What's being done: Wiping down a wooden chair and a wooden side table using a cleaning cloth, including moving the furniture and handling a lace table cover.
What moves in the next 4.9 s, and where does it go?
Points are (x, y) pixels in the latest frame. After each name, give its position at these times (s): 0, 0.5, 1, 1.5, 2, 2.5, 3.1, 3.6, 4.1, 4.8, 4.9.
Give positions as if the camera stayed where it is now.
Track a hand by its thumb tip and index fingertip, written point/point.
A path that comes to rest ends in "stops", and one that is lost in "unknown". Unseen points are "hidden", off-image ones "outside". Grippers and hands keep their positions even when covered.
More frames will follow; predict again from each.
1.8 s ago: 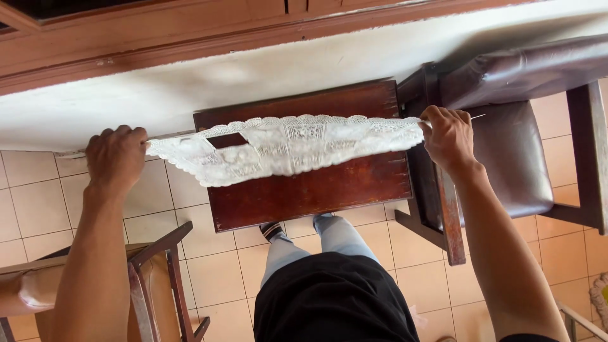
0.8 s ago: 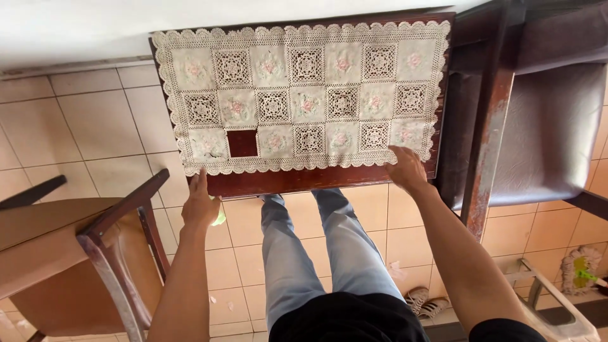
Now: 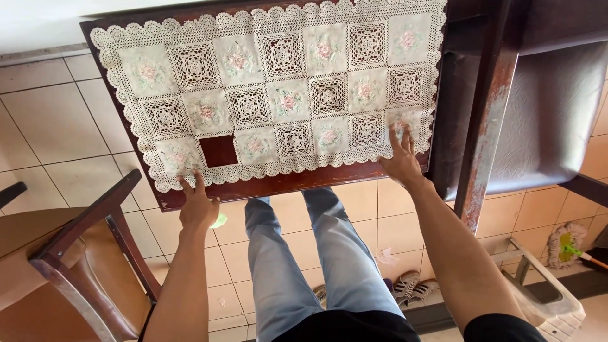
white lace table cover: (283, 97) (283, 102) (280, 102) outside stops
light green cleaning cloth: (219, 220) (219, 221) (219, 223) (225, 221) (269, 266) (268, 306) outside outside outside outside outside
left hand: (217, 199)/(193, 169) (217, 200)/(191, 171) (216, 203)/(189, 173) (217, 204)/(190, 183) (259, 252)/(246, 244) (255, 303)/(247, 299) outside outside outside outside outside
right hand: (376, 158)/(393, 122) (374, 156)/(392, 123) (377, 159)/(393, 127) (371, 159)/(391, 128) (337, 208)/(339, 194) (347, 143)/(349, 134) outside outside outside outside outside

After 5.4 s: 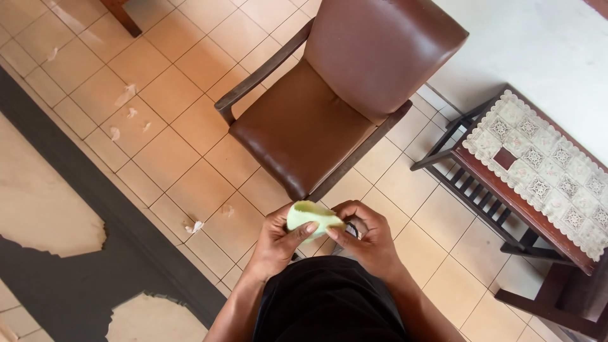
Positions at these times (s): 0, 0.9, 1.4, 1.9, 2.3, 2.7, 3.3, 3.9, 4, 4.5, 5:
light green cleaning cloth: (313, 219) (362, 221) (357, 225) (355, 216) (359, 215) (345, 214) (329, 204) (324, 222) (324, 222) (339, 208) (386, 171)
left hand: (314, 225)/(321, 214) (347, 218)/(354, 215) (344, 214)/(340, 216) (308, 207)/(309, 202) (313, 198)/(314, 200) (320, 202)/(317, 208) (318, 208)/(317, 207) (316, 226)/(314, 212) (317, 230)/(314, 221) (336, 216)/(336, 211) (364, 182)/(358, 179)
right hand: (330, 231)/(332, 222) (377, 221)/(376, 205) (375, 242)/(377, 230) (406, 216)/(398, 225) (409, 206)/(402, 218) (362, 215)/(367, 216) (326, 240)/(320, 224) (335, 212)/(329, 214) (334, 210)/(331, 214) (346, 215)/(337, 213) (391, 167)/(386, 173)

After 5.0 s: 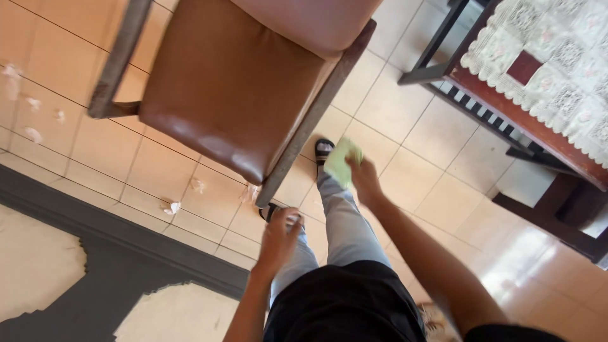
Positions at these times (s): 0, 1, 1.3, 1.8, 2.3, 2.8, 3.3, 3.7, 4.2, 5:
light green cleaning cloth: (342, 161) (317, 120) (310, 109) (326, 71) (297, 131) (267, 192) (274, 193) (315, 142) (341, 103) (358, 76)
left hand: (300, 219)/(295, 209) (290, 151)/(286, 139) (290, 147)/(287, 136) (289, 146)/(287, 135) (289, 150)/(283, 138) (245, 160)/(258, 158) (274, 147)/(281, 139) (294, 109)/(288, 98) (309, 117)/(301, 101) (316, 120)/(303, 108)

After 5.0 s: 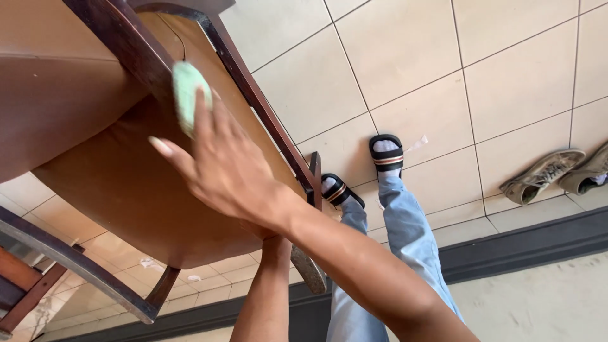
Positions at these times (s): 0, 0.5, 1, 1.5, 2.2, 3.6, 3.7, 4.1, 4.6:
light green cleaning cloth: (190, 95) (128, 36) (330, 270) (325, 251) (335, 204) (330, 174) (329, 173) (329, 171) (323, 216)
left hand: (259, 173)/(236, 170) (232, 175)/(214, 174) (246, 181)/(226, 172) (237, 185)/(215, 171) (225, 185)/(202, 166) (336, 246)/(328, 223) (337, 246)/(330, 224) (328, 247)/(325, 225) (335, 252)/(330, 231)
right hand: (155, 139)/(194, 71) (157, 78)/(147, 32) (330, 294)/(327, 267) (337, 271)/(333, 250) (336, 227)/(332, 208) (335, 188)/(328, 175) (329, 186)/(324, 174) (335, 181)/(329, 171) (332, 229)/(328, 208)

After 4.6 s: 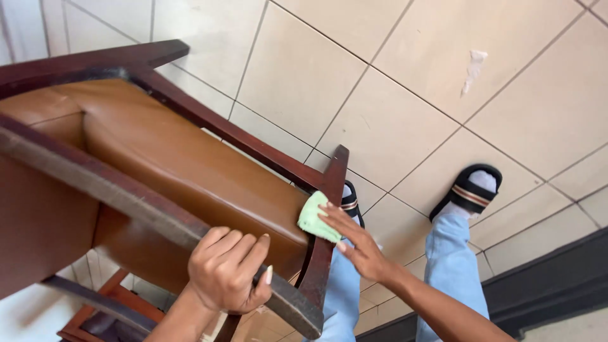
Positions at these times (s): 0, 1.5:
light green cleaning cloth: (318, 217) (329, 268)
left hand: (268, 268)/(262, 236) (261, 266)/(247, 254)
right hand: (337, 232)/(326, 204) (343, 279)/(336, 254)

